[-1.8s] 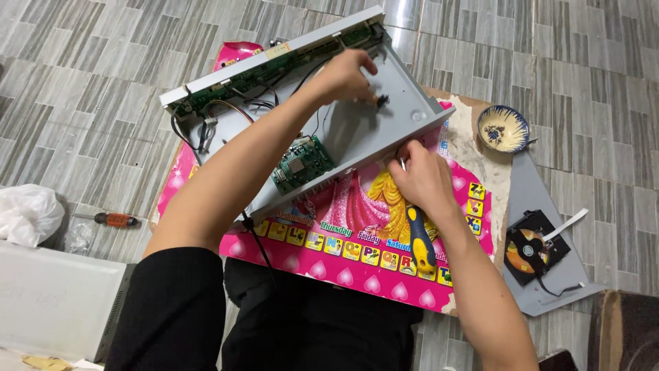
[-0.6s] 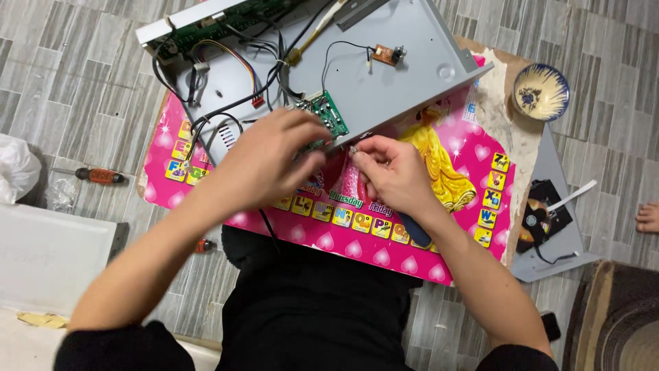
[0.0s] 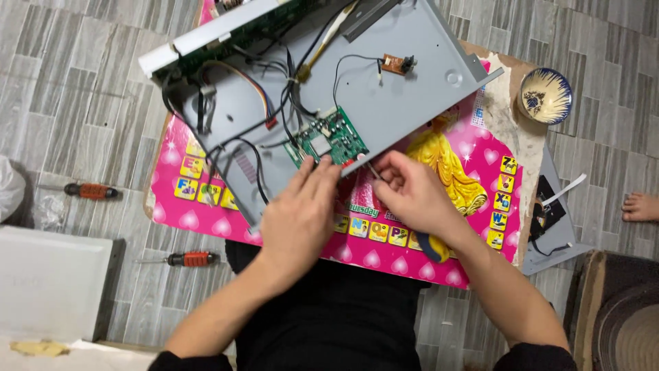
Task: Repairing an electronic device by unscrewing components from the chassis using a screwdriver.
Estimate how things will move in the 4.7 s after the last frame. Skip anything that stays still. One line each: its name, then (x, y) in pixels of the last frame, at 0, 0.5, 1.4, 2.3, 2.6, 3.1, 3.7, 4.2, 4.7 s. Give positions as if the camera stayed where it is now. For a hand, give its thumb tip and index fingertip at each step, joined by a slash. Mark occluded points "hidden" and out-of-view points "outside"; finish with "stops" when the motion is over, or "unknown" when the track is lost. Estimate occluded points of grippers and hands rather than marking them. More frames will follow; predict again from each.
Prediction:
blue and yellow screwdriver: (422, 237) (408, 177) (441, 231) (447, 247) (444, 246) (438, 246) (438, 248) (436, 252) (443, 254)
open grey metal device chassis: (314, 93) (309, 71) (335, 73) (337, 117) stops
left hand: (327, 188)/(338, 166) (351, 180)/(359, 146) (379, 205)/(375, 161) (414, 206)/(393, 172) (405, 204)/(390, 170) (402, 202)/(384, 170) (400, 204)/(384, 172) (397, 208)/(384, 172) (391, 210)/(392, 175)
right hand: (377, 188)/(376, 174) (390, 186)/(396, 145) (445, 249)/(447, 229) (450, 263)/(448, 249) (446, 262)/(442, 250) (442, 260)/(439, 249) (439, 260)/(436, 249) (431, 261)/(444, 244) (488, 274)/(467, 247)

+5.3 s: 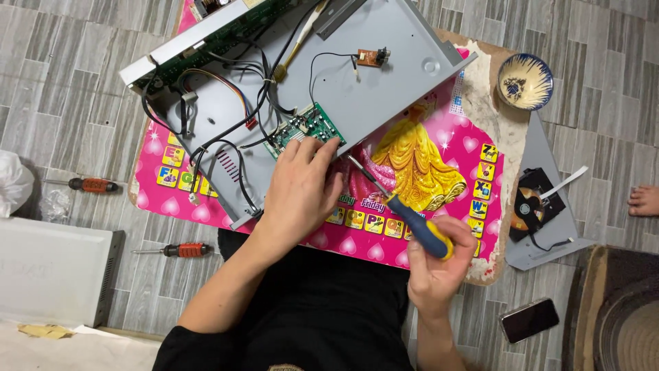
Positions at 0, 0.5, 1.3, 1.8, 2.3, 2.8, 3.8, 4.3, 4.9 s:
left hand: (337, 173)/(336, 139) (375, 231)/(373, 198) (380, 195)/(386, 172) (368, 180)/(379, 162) (360, 169)/(376, 158) (356, 164)/(372, 149) (358, 165)/(371, 142) (354, 163)/(368, 142) (361, 172)/(374, 162)
right hand: (413, 244)/(441, 226) (412, 254)/(430, 233) (453, 247)/(429, 214) (434, 258)/(441, 215) (393, 253)/(435, 213) (403, 241)/(413, 220) (397, 235)/(404, 218) (402, 245)/(425, 208) (411, 251)/(448, 214)

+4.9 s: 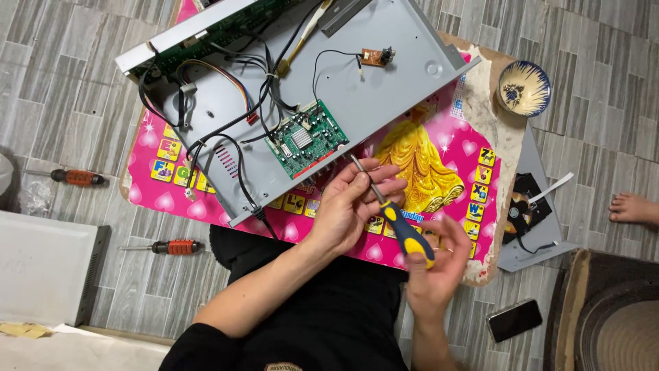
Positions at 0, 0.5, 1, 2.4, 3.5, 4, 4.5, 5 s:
blue and yellow screwdriver: (395, 218) (398, 218) (401, 217) (398, 209) (400, 215) (403, 216) (377, 255) (372, 251)
left hand: (363, 173)/(375, 164) (353, 155)/(366, 156) (352, 153)/(365, 158) (345, 145)/(374, 152) (351, 144)/(359, 174) (359, 145)/(368, 172) (322, 183)/(343, 214) (321, 180)/(337, 210)
right hand: (411, 252)/(447, 217) (396, 243)/(414, 229) (402, 239)/(414, 230) (406, 249)/(435, 225) (411, 246)/(438, 226) (414, 248)/(437, 231) (368, 176)/(369, 171) (356, 150)/(357, 145)

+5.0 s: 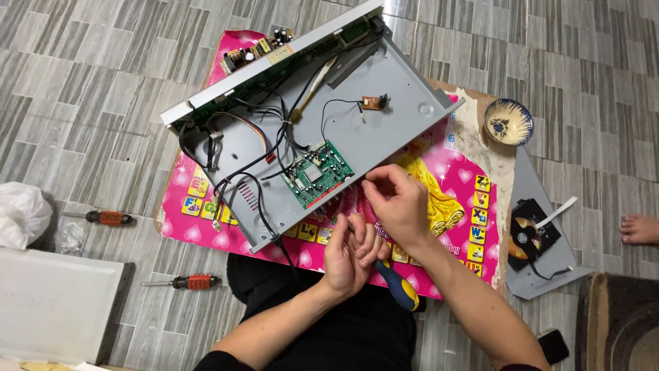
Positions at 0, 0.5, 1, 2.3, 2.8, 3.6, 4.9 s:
blue and yellow screwdriver: (389, 275) (385, 278) (387, 284) (388, 276) (391, 259) (392, 253) (382, 254)
left hand: (339, 213)/(355, 239) (339, 212)/(356, 238) (338, 215)/(356, 244) (335, 206)/(358, 222) (357, 217)/(373, 201) (363, 221)/(364, 196) (357, 216)/(362, 197)
right hand: (367, 185)/(369, 181) (361, 185)/(369, 183) (418, 160)/(427, 155) (464, 156)/(465, 149) (387, 274)/(391, 247) (388, 268)/(390, 243) (395, 276)/(391, 259)

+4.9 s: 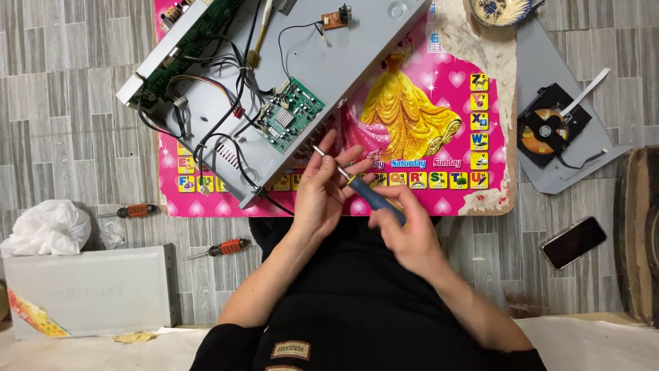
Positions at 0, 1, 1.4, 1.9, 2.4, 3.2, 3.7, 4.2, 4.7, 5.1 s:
left hand: (327, 155)/(331, 132) (334, 158)/(335, 131) (336, 160)/(339, 134) (339, 161)/(341, 137) (341, 164)/(343, 141) (338, 160)/(342, 136) (336, 159)/(340, 135) (334, 159)/(339, 129) (331, 162)/(341, 128) (336, 157)/(344, 135)
right hand: (380, 210)/(376, 193) (390, 206)/(385, 188) (387, 211)/(395, 176) (375, 218)/(396, 181) (378, 212)/(397, 187) (382, 212)/(409, 167) (377, 214)/(386, 195) (383, 219)/(391, 191) (381, 223)/(385, 193) (376, 227)/(384, 193)

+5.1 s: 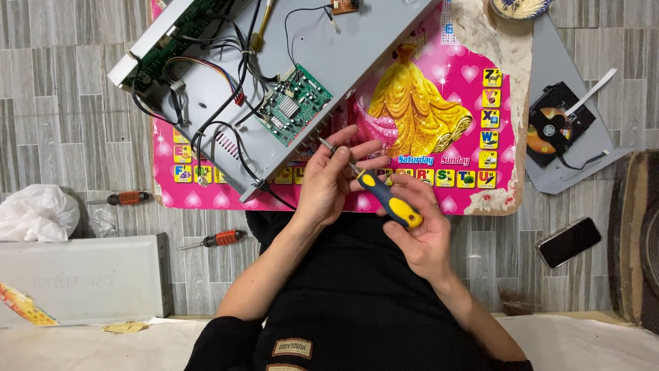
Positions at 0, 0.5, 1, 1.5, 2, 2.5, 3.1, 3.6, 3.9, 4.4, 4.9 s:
left hand: (343, 149)/(351, 127) (342, 153)/(351, 128) (341, 154)/(353, 120) (345, 153)/(346, 127) (333, 147)/(343, 128) (336, 147)/(342, 126) (348, 159)/(356, 140) (311, 153)/(301, 126) stops
right hand: (382, 224)/(392, 189) (384, 213)/(397, 188) (400, 206)/(387, 183) (381, 215)/(389, 199) (384, 215)/(389, 196) (384, 214)/(389, 197) (392, 211)/(395, 189) (394, 210)/(385, 180) (389, 207)/(380, 178) stops

